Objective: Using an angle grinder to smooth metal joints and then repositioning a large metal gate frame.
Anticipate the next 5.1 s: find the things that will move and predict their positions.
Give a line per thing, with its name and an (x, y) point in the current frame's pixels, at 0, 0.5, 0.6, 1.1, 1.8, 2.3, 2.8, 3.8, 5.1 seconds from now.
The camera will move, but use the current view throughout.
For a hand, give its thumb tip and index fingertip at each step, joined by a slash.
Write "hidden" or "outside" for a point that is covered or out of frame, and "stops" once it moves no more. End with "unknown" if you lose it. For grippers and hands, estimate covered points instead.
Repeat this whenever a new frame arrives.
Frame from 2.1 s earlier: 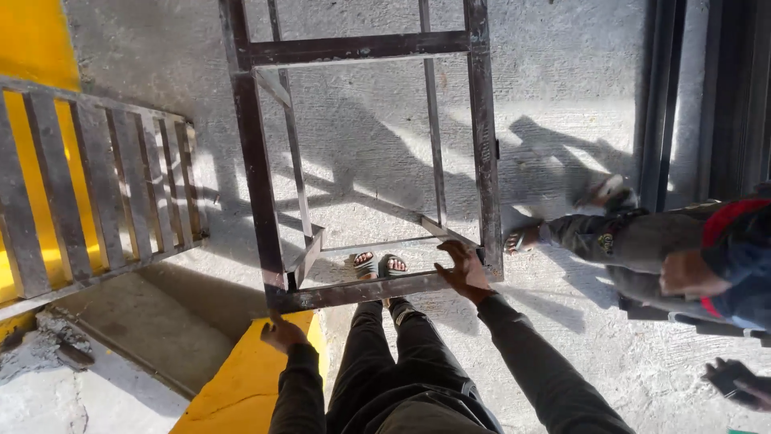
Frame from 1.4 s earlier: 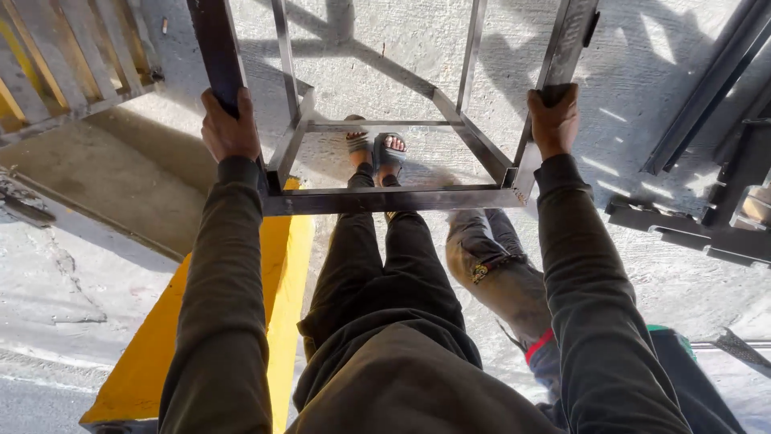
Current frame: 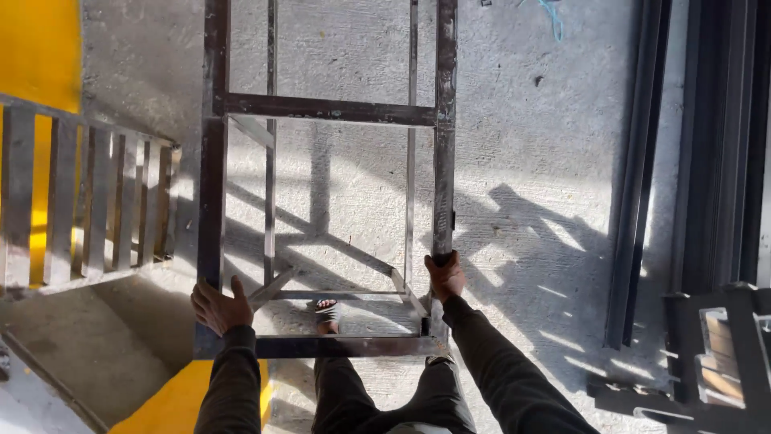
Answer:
large dark brown metal gate frame: (331, 108) (341, 197) (345, 223) (343, 187) (305, 109) stops
left hand: (236, 282)/(202, 282) (362, 324)/(338, 338) (364, 325)/(343, 348) (366, 323)/(344, 346) (390, 399)/(372, 407) (410, 428)/(395, 427) outside outside outside
right hand: (423, 259)/(444, 257) (427, 269)/(444, 254) (430, 266)/(446, 254) (433, 265)/(454, 251) (496, 293)/(496, 289) (517, 324)/(515, 321) (488, 366)/(491, 355) (503, 413)/(506, 403) (525, 430)/(525, 421)

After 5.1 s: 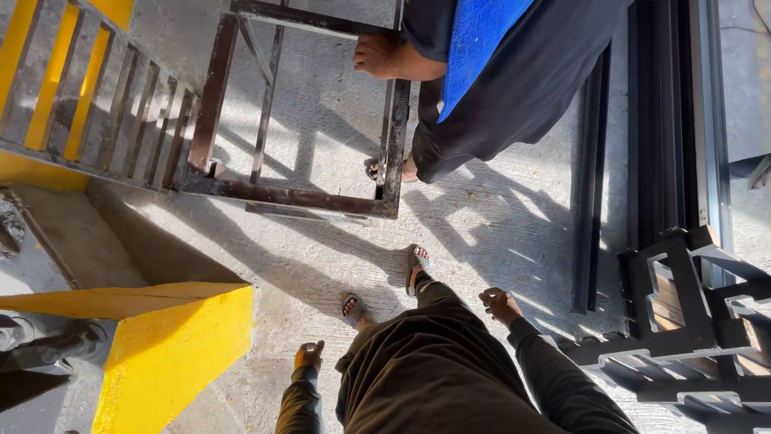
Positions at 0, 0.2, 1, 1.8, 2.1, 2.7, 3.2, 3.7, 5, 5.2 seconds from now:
large dark brown metal gate frame: (313, 36) (313, 36) (313, 36) (310, 47) (322, 47) (364, 47) (358, 42) (354, 40) outside outside
left hand: (323, 336)/(317, 343) (324, 331)/(318, 338) (383, 159)/(367, 155) (402, 164)/(378, 160) (408, 122)/(385, 125) (382, 130)/(384, 147) (381, 129)/(388, 143) (384, 130)/(391, 141) (400, 3)/(390, 14) (402, 3)/(393, 20)
right hand: (480, 293)/(481, 294) (481, 292)/(482, 293) (558, 231)/(557, 233) (553, 152)/(553, 159) (546, 109)/(548, 116) (489, 24)/(488, 25) (391, 15)/(391, 13) (398, 28)/(396, 27) outside (543, 9)/(539, 17)

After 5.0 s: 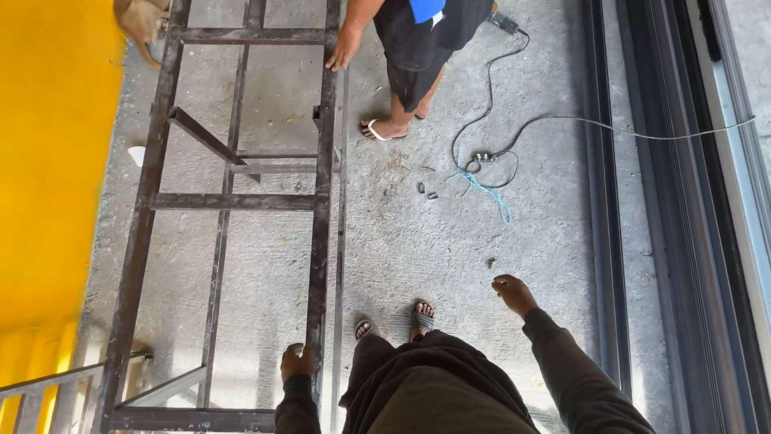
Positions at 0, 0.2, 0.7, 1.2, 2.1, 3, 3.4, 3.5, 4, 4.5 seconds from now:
large dark brown metal gate frame: (241, 181) (241, 181) (241, 181) (241, 181) (241, 181) (261, 117) (257, 123) stops
left hand: (307, 346)/(302, 345) (310, 346)/(307, 350) (307, 346)/(306, 351) (318, 307)/(317, 319) (318, 270)/(325, 285) (339, 258)/(342, 275) (338, 252)/(339, 270) (336, 249)/(337, 266) (322, 251)/(326, 267) (279, 203)/(263, 216)
right hand: (493, 285)/(492, 283) (492, 309)/(490, 310) (461, 326)/(464, 325) (459, 281)/(464, 279) (321, 133)/(329, 127) (333, 134)/(345, 145) (324, 132)/(345, 141) (325, 133)/(345, 141) (376, 158)/(392, 156) (409, 123)/(418, 125)

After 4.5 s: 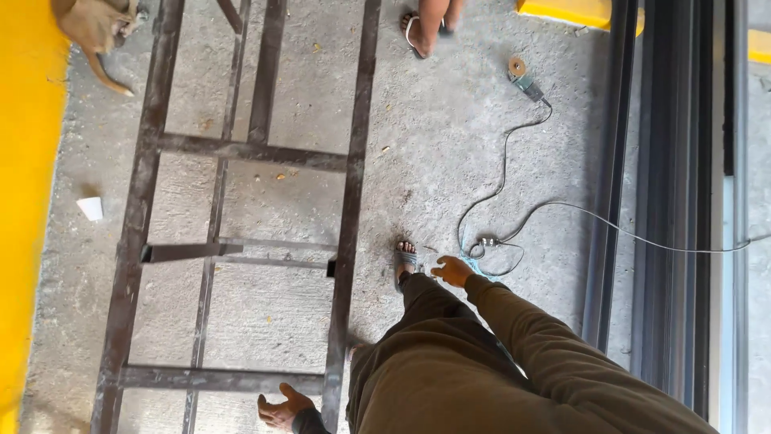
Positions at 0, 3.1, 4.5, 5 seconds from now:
large dark brown metal gate frame: (241, 235) (266, 95) outside outside
left hand: (280, 383)/(259, 396) (333, 193)/(328, 227) outside outside
right hand: (430, 272)/(437, 264) outside (444, 73)/(438, 79) (444, 71)/(440, 80)

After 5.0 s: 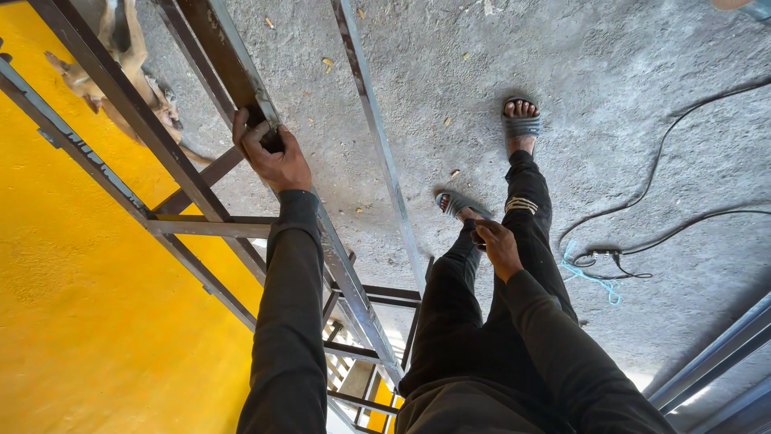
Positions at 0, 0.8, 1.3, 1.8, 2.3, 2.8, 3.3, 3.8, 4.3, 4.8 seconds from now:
large dark brown metal gate frame: (241, 241) (262, 265) (301, 259) (346, 320) stops
left hand: (282, 124)/(270, 124) (314, 161)/(283, 147) (378, 295)/(359, 289) (425, 335)/(411, 335) (428, 349)/(417, 347) (428, 350)/(415, 347) (419, 349)/(399, 344) (424, 360)/(402, 347) (422, 351)/(401, 341) (420, 344)/(403, 336)
right hand: (477, 225)/(477, 218) (512, 222)/(514, 214) (592, 215)/(597, 202) (440, 258)/(444, 241) (414, 283)/(417, 265) (417, 292)/(420, 273) (392, 286)/(387, 266) (377, 290)/(358, 273) (385, 287)/(362, 259) (392, 265)/(369, 235)

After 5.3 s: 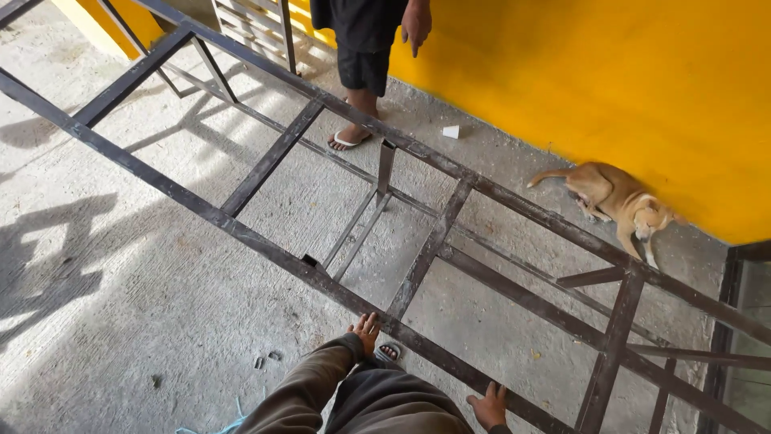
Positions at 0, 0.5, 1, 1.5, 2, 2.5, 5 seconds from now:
left hand: (375, 348)/(382, 323) (376, 353)/(380, 324) (376, 352)/(381, 324) (369, 363)/(373, 325) (370, 335)/(377, 306) (403, 359)/(396, 335) outside
right hand: (468, 390)/(495, 383) (465, 395)/(494, 384) (460, 396)/(492, 382) (452, 397)/(481, 380) (467, 433)/(477, 433) outside (16, 138)/(44, 139)

